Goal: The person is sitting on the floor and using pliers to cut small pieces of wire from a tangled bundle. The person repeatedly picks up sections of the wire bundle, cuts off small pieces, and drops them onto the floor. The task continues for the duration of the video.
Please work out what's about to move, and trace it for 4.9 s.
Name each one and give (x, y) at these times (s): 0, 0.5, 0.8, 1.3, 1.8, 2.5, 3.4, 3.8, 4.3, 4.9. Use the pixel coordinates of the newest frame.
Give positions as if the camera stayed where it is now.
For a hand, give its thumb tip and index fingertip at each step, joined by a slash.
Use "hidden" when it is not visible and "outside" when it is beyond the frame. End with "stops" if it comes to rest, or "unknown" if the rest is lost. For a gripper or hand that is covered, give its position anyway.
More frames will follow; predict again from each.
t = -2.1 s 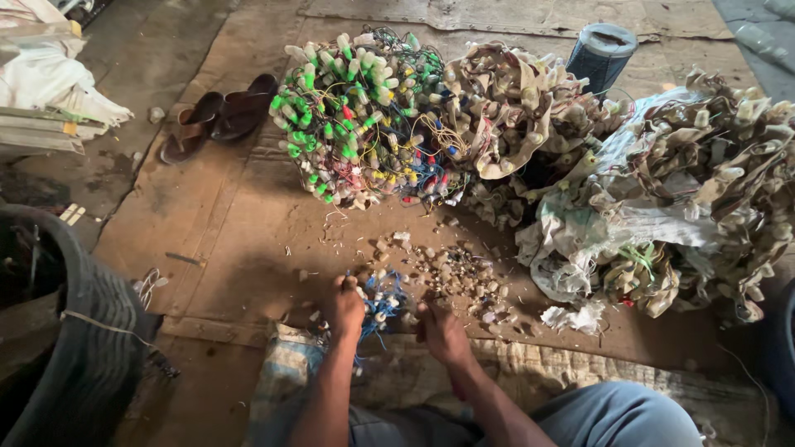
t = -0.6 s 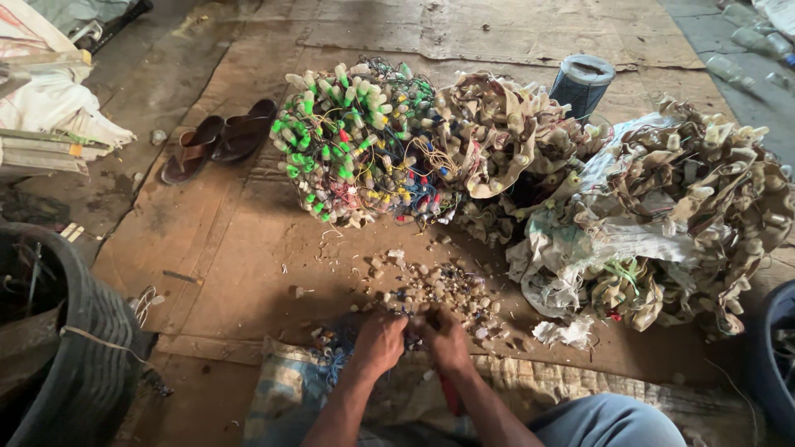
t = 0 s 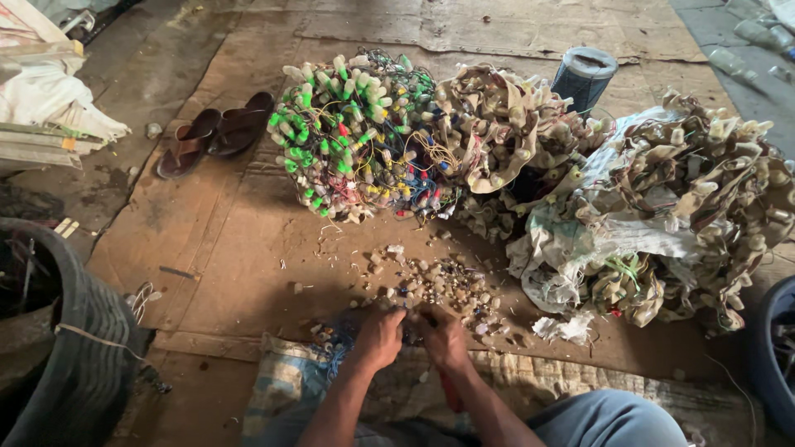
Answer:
blue wire bundle with small white bulbs: (348, 338) (345, 338) (345, 339) (382, 325) (383, 331) (386, 332) (389, 326) (357, 320) (381, 335) (383, 324)
red-handled pliers: (445, 372) (441, 370) (440, 372) (444, 343) (442, 344) (427, 345) (422, 336) (440, 341) hidden hidden
left hand: (400, 324)/(405, 314) (407, 329)/(401, 326) (406, 320)/(404, 315) (385, 302)/(383, 302) (383, 307)/(381, 306) (387, 307)/(384, 303) (386, 307)/(383, 304) (326, 288)/(332, 287) (374, 297)/(389, 302) (358, 287)/(377, 289)
right hand: (417, 318)/(417, 313) (427, 309)/(421, 307) (431, 308)/(428, 309) (447, 344)/(459, 349) (443, 341)/(441, 331) (434, 360)/(439, 343) (416, 347)/(423, 357) (433, 351)/(441, 348) (399, 340)/(405, 308) (428, 325)/(426, 296)

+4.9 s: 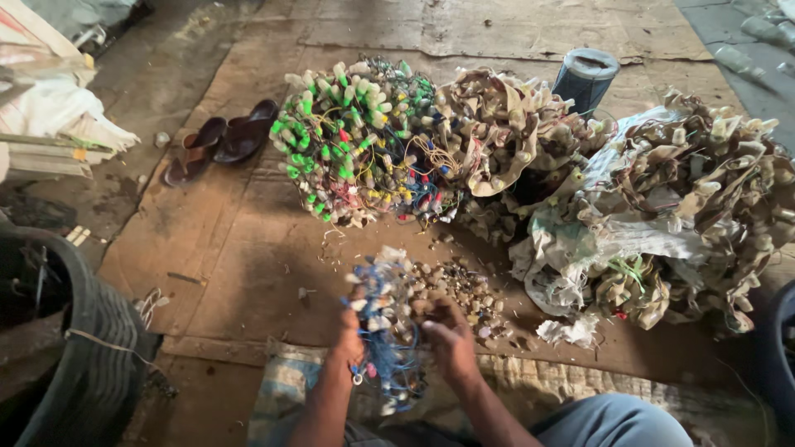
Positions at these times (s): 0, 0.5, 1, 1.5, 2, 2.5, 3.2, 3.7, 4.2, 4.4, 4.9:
blue wire bundle with small white bulbs: (385, 325) (356, 310) (371, 314) (391, 302) (370, 317) (388, 311) (408, 319) (404, 323) (406, 361) (391, 350) (394, 348)
left hand: (361, 287)/(381, 290) (338, 301)/(358, 293) (321, 289)/(316, 284) (301, 300)/(327, 283) (369, 308)/(343, 280) (392, 319)/(349, 275) (403, 332)/(380, 282) (400, 329)/(382, 282) (419, 362)/(418, 318) (398, 342)/(391, 318) (411, 320)/(410, 310)
right hand: (430, 326)/(428, 296) (388, 369)/(386, 329) (439, 308)/(402, 321) (443, 310)/(418, 313) (402, 364)/(395, 324) (413, 328)/(413, 316) (418, 330)/(423, 320) (415, 331)/(411, 317) (414, 346)/(405, 337) (424, 330)/(420, 326) (421, 314)/(418, 308)

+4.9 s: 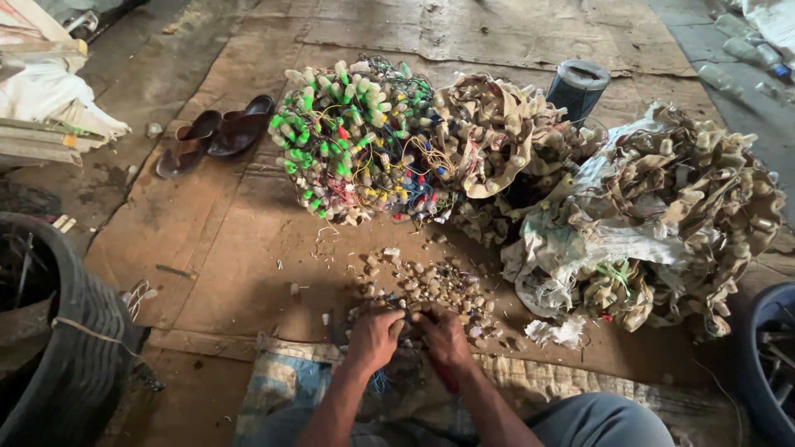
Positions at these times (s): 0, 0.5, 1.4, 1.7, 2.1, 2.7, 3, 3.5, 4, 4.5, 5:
blue wire bundle with small white bulbs: (388, 348) (377, 344) (369, 347) (370, 349) (373, 348) (368, 335) (341, 331) (364, 308) (343, 304) (303, 306) outside
red-handled pliers: (437, 360) (432, 348) (419, 347) (414, 347) (412, 346) (430, 340) (430, 336) (441, 333) (441, 333) (421, 332) (424, 333)
left hand: (405, 320)/(403, 311) (378, 305)/(378, 300) (370, 299)/(368, 295) (374, 305)/(373, 298) (374, 303)/(374, 296) (346, 290)/(348, 285) (283, 292)/(295, 285) (319, 299)/(342, 288) (324, 299)/(340, 279) (271, 303)/(281, 290) (154, 376)/(143, 372)
right hand: (415, 314)/(412, 309) (434, 355)/(450, 361) (418, 352)/(418, 352) (419, 365)/(424, 361) (409, 354)/(422, 350) (422, 339)/(428, 349) (420, 337)/(432, 316) (387, 358)/(387, 329) (395, 376)/(390, 339) (420, 332)/(420, 318) (422, 331)/(422, 317)

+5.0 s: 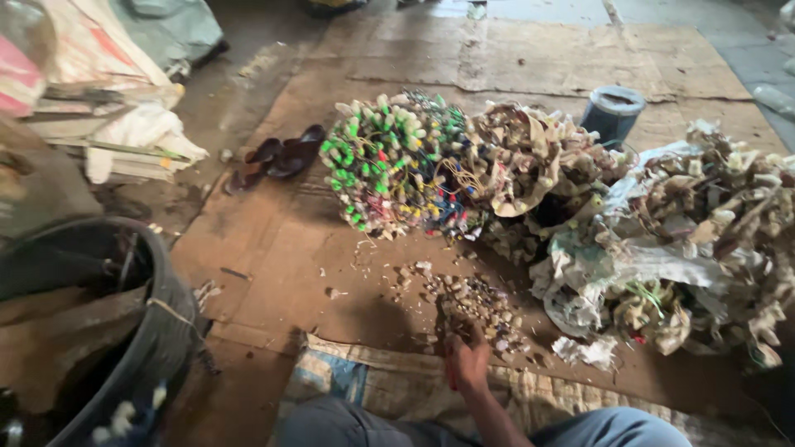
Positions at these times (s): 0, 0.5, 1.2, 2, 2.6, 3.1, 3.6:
blue wire bundle with small white bulbs: (124, 422) outside outside outside hidden hidden hidden
red-handled pliers: (452, 338) (457, 349) (478, 323) (466, 346) stops
bundle of green string lights: (370, 158) (370, 158) (370, 158) (370, 158) (370, 158) (361, 132) (400, 191)
left hand: (216, 356)/(208, 352) (148, 405)/(133, 408) outside outside (435, 317)/(425, 306) (412, 323)/(406, 317) (399, 315)/(405, 316)
right hand: (452, 337)/(452, 325) (457, 341)/(458, 326) (478, 304)/(477, 305) (473, 282)/(471, 269) (485, 308)/(483, 294) (356, 130)/(366, 129) (442, 302)/(433, 278)

